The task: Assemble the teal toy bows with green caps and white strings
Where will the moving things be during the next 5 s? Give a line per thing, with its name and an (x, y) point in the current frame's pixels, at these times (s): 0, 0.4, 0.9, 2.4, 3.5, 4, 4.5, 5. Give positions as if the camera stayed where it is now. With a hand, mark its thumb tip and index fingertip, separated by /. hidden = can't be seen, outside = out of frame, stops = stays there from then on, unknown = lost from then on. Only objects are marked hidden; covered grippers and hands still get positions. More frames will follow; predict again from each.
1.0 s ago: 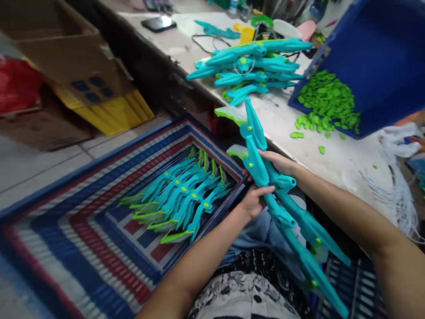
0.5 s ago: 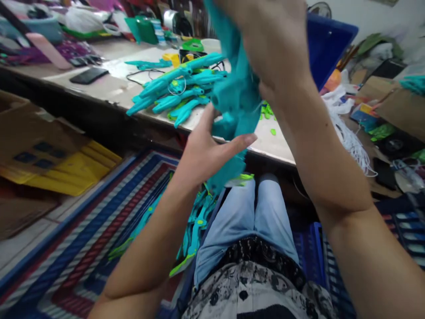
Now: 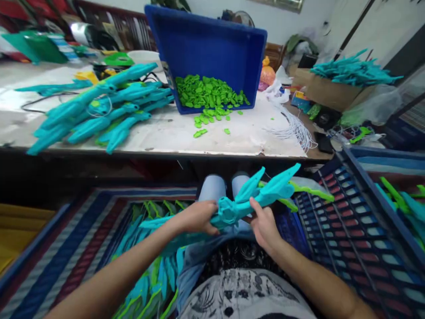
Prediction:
teal toy bow: (227, 206) (238, 199) (218, 195) (222, 200) (231, 187) stops
teal toy bow: (227, 215) (240, 207) (234, 223) (235, 219) stops
green cap: (227, 131) (227, 131) (227, 131) (227, 131) (239, 145) (234, 166) (234, 184) (234, 186)
left hand: (221, 231)/(221, 217) (234, 205)/(234, 205) (232, 187)/(231, 190) (257, 191)/(252, 177) (235, 197)/(232, 177) (231, 191)/(230, 177) (237, 176)/(235, 180) (234, 180)/(234, 177)
right hand: (250, 195)/(249, 193) (255, 195)/(254, 201) (252, 219)/(249, 231) (275, 188)/(274, 181) (240, 141)/(237, 141) (235, 166)/(232, 164) (234, 185)/(232, 183) (233, 186)/(231, 177)

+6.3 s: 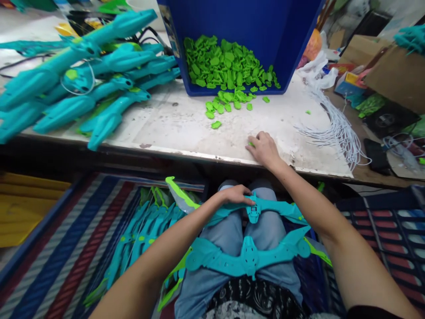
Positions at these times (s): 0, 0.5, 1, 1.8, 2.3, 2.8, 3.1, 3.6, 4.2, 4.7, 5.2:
teal toy bow: (253, 206) (254, 208) (255, 208) (252, 197) stops
teal toy bow: (249, 256) (249, 256) (249, 256) (249, 256) (246, 255) (254, 262) (253, 240) (252, 247) (251, 237) stops
green cap: (251, 144) (258, 187) (253, 211) hidden hidden hidden hidden hidden hidden hidden hidden
green cap: (216, 125) (216, 125) (216, 125) (216, 125) (228, 131) (260, 149) (259, 159) (252, 243) (251, 244) hidden hidden
left hand: (256, 205)/(252, 202) (256, 203)/(251, 204) (258, 204)/(253, 206) (249, 205)/(259, 198) (245, 261)/(244, 237) (250, 281)/(253, 242) (253, 238)/(243, 240) (256, 234)/(248, 236) (254, 245)/(248, 235) (245, 258)/(258, 240) (250, 249)/(248, 219)
right hand: (248, 147)/(248, 140) (255, 191)/(254, 183) (252, 217)/(249, 211) (247, 155)/(243, 154) (228, 133)/(231, 139) (260, 150)/(257, 147) (259, 165)/(256, 161) (254, 251)/(248, 244) (250, 249)/(253, 224) (228, 134)/(225, 133) (231, 129)/(231, 126)

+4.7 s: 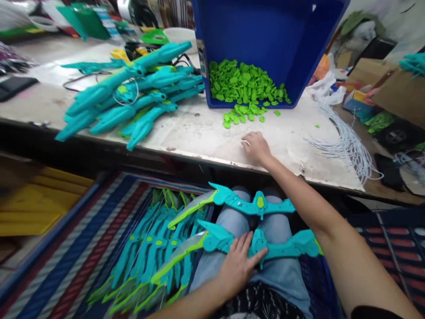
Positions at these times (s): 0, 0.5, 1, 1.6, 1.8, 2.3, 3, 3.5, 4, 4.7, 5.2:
teal toy bow: (260, 205) (260, 205) (260, 205) (260, 205) (260, 205) (260, 205) (256, 201) (249, 202) stops
teal toy bow: (258, 246) (258, 244) (260, 245) (260, 247) (260, 247) (258, 244) (244, 244) (244, 244) (244, 244) (248, 246) (253, 250)
green cap: (260, 202) (260, 202) (260, 202) (260, 202) (260, 202) (260, 202) (257, 201) (251, 201) stops
green cap: hidden (243, 137) (270, 160) (261, 247) (260, 244) (257, 247) (245, 243) (245, 243) (245, 243) (247, 244) (252, 248)
white string: hidden hidden hidden hidden hidden hidden (347, 157) (344, 203) (345, 228) (338, 229) (320, 252)
left hand: (253, 264)/(267, 246) (259, 254)/(258, 224) (260, 245)/(258, 222) (265, 240)/(262, 240) (265, 238)/(261, 239) (262, 243)/(261, 232) (260, 216)/(258, 200) (256, 215)/(253, 199) (324, 285)/(326, 284) (342, 294)/(336, 300) unknown
right hand: (243, 142)/(240, 141) (246, 138)/(245, 135) (271, 162)/(267, 158) (265, 256)/(258, 251) (262, 252)/(256, 248) (254, 250)/(257, 226) (352, 175)/(356, 173) (355, 226)/(349, 223) (370, 302)/(363, 300) (344, 291)/(345, 277) (343, 297)/(363, 281)

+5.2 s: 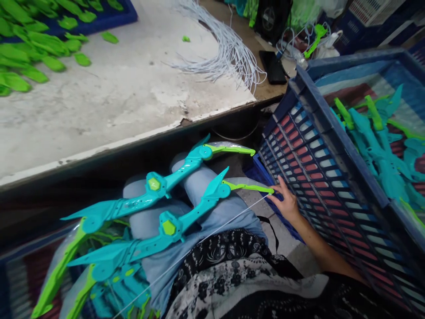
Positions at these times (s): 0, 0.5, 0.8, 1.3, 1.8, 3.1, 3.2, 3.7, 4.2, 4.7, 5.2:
teal toy bow: (155, 187) (155, 187) (155, 187) (155, 187) (155, 187) (153, 185) (153, 184) (154, 185) (169, 182) (174, 179) (177, 168)
teal toy bow: (170, 229) (175, 227) (177, 232) (175, 229) (180, 234) (175, 238) stops
green cap: (154, 184) (154, 184) (154, 184) (154, 184) (154, 184) (151, 182) (151, 181) (153, 182) (167, 179) hidden hidden
green cap: (169, 228) (173, 226) (174, 227) (176, 230) (178, 234) hidden hidden (175, 236) stops
white string: (233, 191) (200, 251) stops
white string: hidden hidden (234, 65) (248, 98) (247, 115) (255, 124) (258, 124) (177, 179) (190, 200) (166, 213) (89, 245)
right hand: (269, 194)/(276, 175) (252, 126)/(248, 124) (236, 84)/(236, 78) (255, 113)/(251, 101) (251, 135)/(251, 135) (252, 155)/(249, 157) (251, 156)/(248, 155) (251, 159)/(258, 139) (251, 155)/(249, 147) (147, 200)/(122, 194) (158, 184)/(142, 181)

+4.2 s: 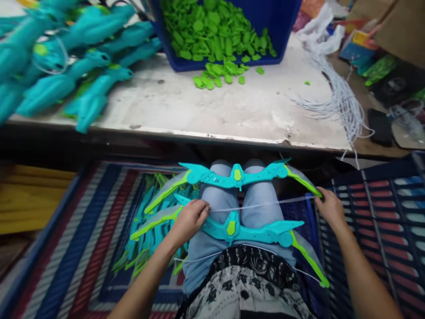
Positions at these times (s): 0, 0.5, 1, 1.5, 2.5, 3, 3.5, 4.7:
teal toy bow: (237, 177) (238, 176) (248, 170) (247, 171) (237, 179) (230, 178) (245, 183) (247, 183)
green cap: (237, 175) hidden hidden hidden hidden hidden hidden (247, 179)
white string: (259, 205) (262, 209) (218, 200) (217, 187) (203, 200) (127, 168) (223, 197) (242, 229)
left hand: (211, 207)/(210, 213) (208, 203)/(209, 194) (139, 177)/(147, 179) (139, 157)/(148, 160) (136, 178)/(145, 176) (129, 171)/(147, 172) (111, 183)/(122, 181) (137, 184)/(144, 184)
right hand: (317, 196)/(316, 187) (225, 184)/(216, 171) (237, 177)/(228, 168) (237, 177)/(228, 168) (139, 175)/(146, 177) (113, 162)/(124, 165) (128, 184)/(132, 186) (141, 181)/(143, 186)

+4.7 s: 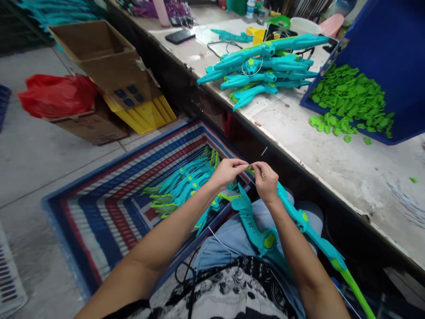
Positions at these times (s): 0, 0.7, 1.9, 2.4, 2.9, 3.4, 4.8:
teal toy bow: (302, 220) (305, 220) (312, 225) (307, 223) stops
white string: (319, 261) (327, 268) (290, 217) (330, 262) (337, 268) (322, 251) (354, 294)
left hand: (251, 165)/(250, 166) (249, 158)/(250, 153) (251, 168)/(255, 168) (260, 162)/(259, 163) (257, 163)/(258, 162) (260, 160)/(256, 162) (259, 165)/(256, 163)
right hand: (255, 165)/(250, 168) (245, 165)/(242, 165) (267, 165)/(263, 165) (254, 172)/(250, 176) (270, 158)/(268, 151) (253, 168)/(249, 171) (258, 160)/(255, 166)

